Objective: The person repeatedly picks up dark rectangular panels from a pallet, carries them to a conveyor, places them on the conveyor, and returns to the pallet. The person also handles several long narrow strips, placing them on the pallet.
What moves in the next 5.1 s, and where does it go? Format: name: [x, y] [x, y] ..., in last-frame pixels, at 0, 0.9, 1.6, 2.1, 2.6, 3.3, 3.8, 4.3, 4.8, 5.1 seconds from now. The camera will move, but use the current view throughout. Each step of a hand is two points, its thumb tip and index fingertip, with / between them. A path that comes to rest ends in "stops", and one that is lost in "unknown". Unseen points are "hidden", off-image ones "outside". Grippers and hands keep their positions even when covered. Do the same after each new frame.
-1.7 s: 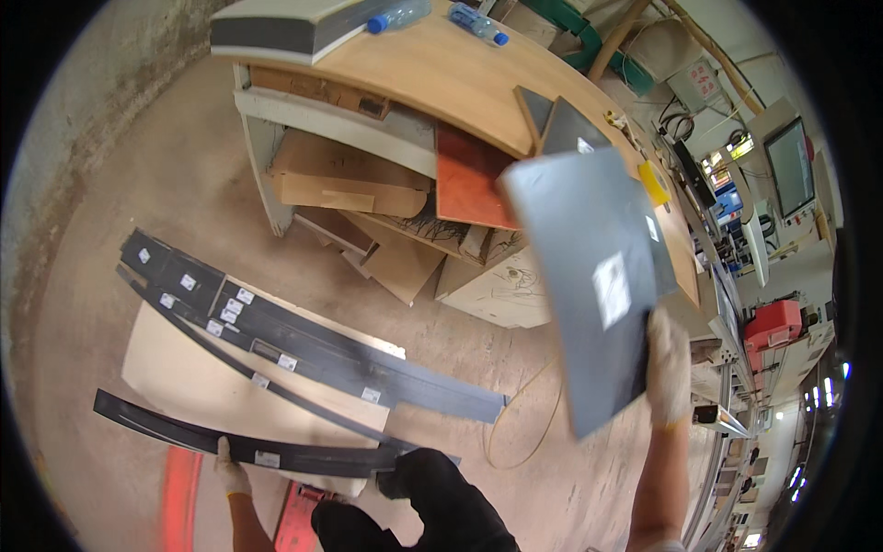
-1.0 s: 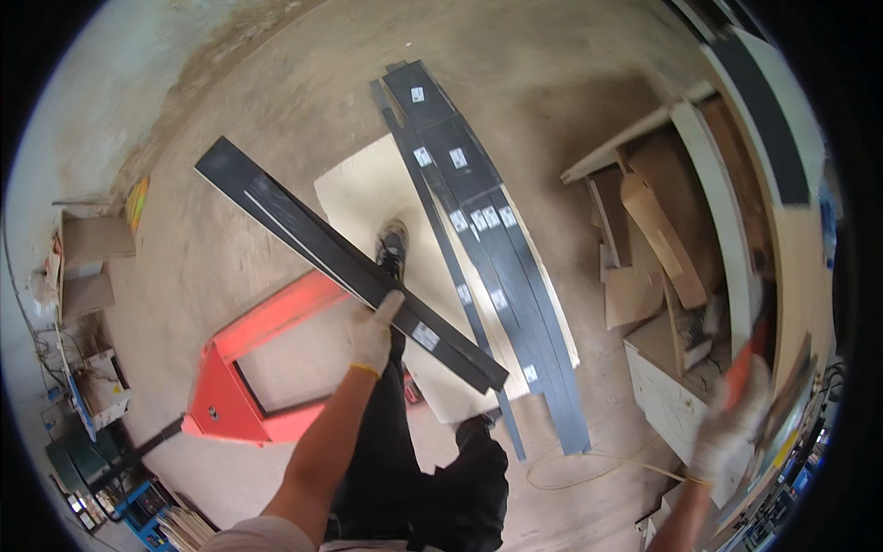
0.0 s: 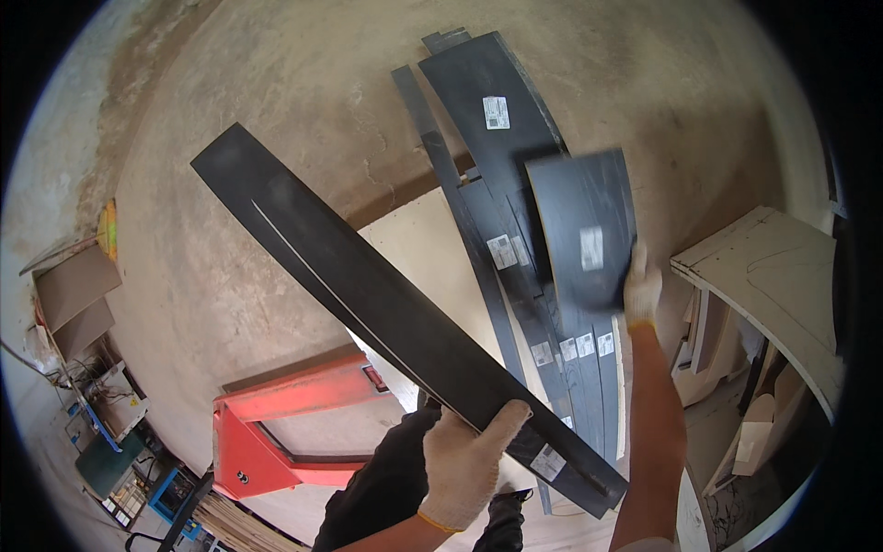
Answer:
bundle of long narrow dark strips: [400, 324] [334, 298] [413, 340] [413, 489] [392, 507] [384, 409] [422, 411] [453, 379] stops
dark rectangular panel with label: [585, 232] [507, 119] [714, 541] hidden hidden hidden hidden hidden hidden hidden
dark rectangular panel with label: [490, 105] [488, 79] hidden hidden hidden hidden hidden hidden hidden hidden
stack of short dark slats: [545, 362] [545, 362] [545, 362] [545, 362] [545, 362] [529, 346] [536, 414] [542, 463] [570, 454] [558, 453]
left hand: [516, 406]/[514, 407] [486, 395]/[478, 389] [491, 416]/[483, 411] outside outside [520, 503]/[515, 494] [511, 474]/[504, 468] [497, 420]/[491, 412] [478, 423]/[488, 411] [480, 416]/[461, 410]
right hand: [634, 237]/[631, 244] [540, 146]/[549, 141] outside/[698, 539] unknown

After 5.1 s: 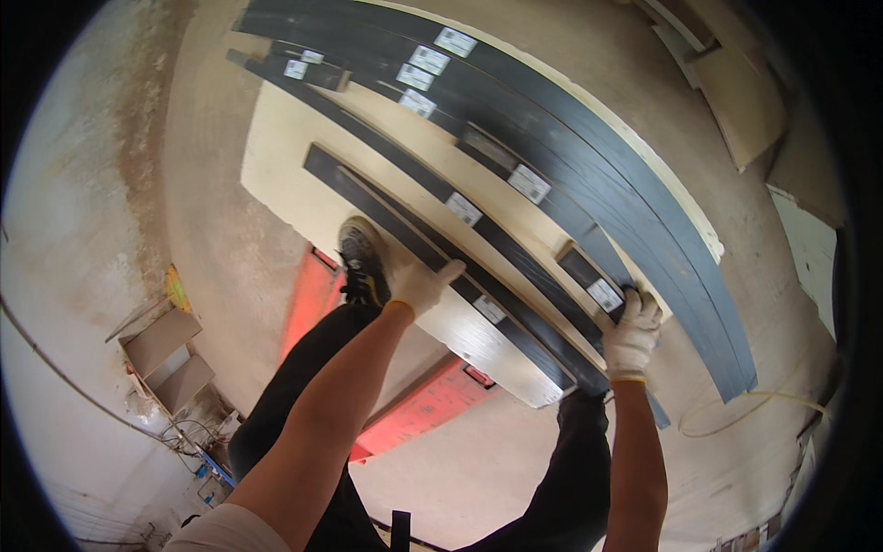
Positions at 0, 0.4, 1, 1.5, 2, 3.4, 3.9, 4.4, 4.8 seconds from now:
bundle of long narrow dark strips: [453, 269] [442, 251] [438, 244] stops
stack of short dark slats: [595, 284] [583, 302] [493, 202] [299, 187] [272, 205] [241, 297] outside hidden hidden
bunch of three short dark slats: [408, 99] [408, 99] [408, 99] [408, 99] hidden [444, 151] outside hidden hidden
left hand: [455, 270]/[437, 274] [422, 254]/[396, 268] [416, 211]/[403, 217] [334, 204]/[347, 190] [269, 207]/[300, 199] [202, 298]/[246, 272] unknown
right hand: [603, 319]/[631, 289] [617, 338]/[628, 299] [542, 249]/[560, 205] [351, 257]/[365, 193] [324, 69]/[322, 52] [436, 166]/[457, 137] outside unknown

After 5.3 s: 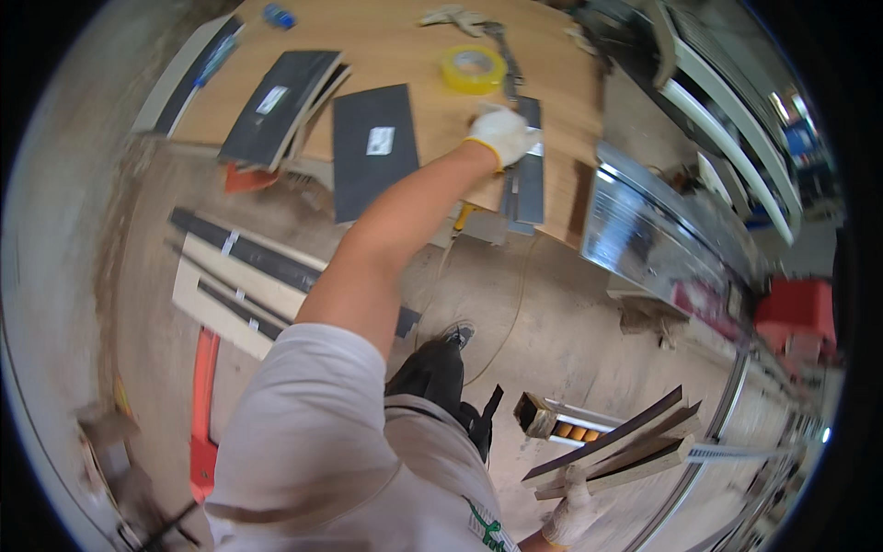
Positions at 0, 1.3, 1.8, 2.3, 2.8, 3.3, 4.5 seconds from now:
wide dark gray panel with label: [375, 149] [608, 338] [639, 314] [651, 298] [644, 290] stops
bunch of three short dark slats: [614, 446] [682, 423] [705, 352] [697, 283] [708, 301] [704, 305] [701, 311]
left hand: [546, 138]/[516, 143] [558, 366]/[565, 351] [606, 338]/[602, 330] [620, 324]/[618, 320] [612, 317]/[607, 314] [613, 317]/[606, 312] [614, 308]/[599, 303]
right hand: [573, 468]/[605, 454] [655, 441]/[660, 428] [680, 375]/[696, 357] [676, 307]/[691, 299] [692, 319]/[702, 315] [687, 319]/[696, 313] [680, 351]/[675, 339]

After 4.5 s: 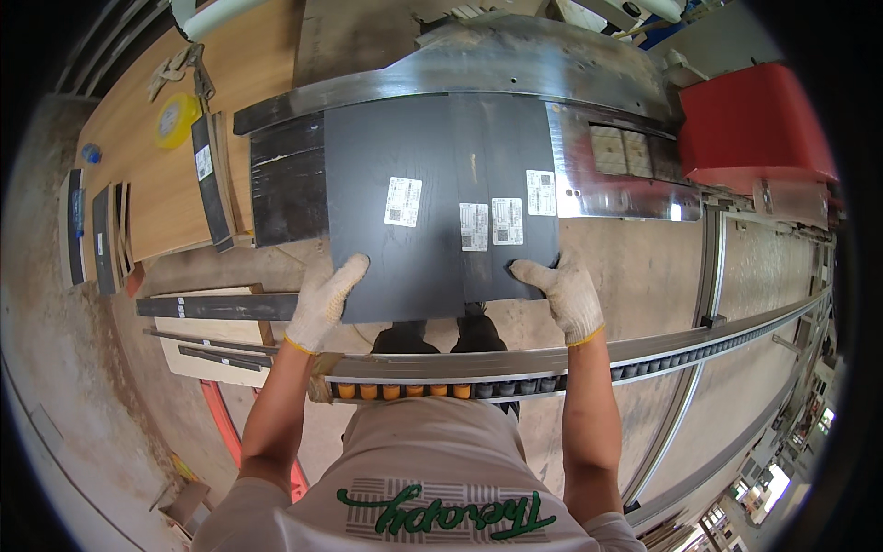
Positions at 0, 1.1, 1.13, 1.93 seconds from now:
wide dark gray panel with label: [395, 207] [393, 212] [391, 212] [435, 206]
bunch of three short dark slats: [506, 200] [508, 198] [508, 199] [545, 202]
left hand: [361, 258]/[369, 250] [358, 255]/[369, 257] [359, 254]/[369, 257] [403, 244]/[407, 247]
right hand: [518, 266]/[521, 243] [522, 267]/[523, 239] [522, 266]/[524, 238] [564, 249]/[564, 234]

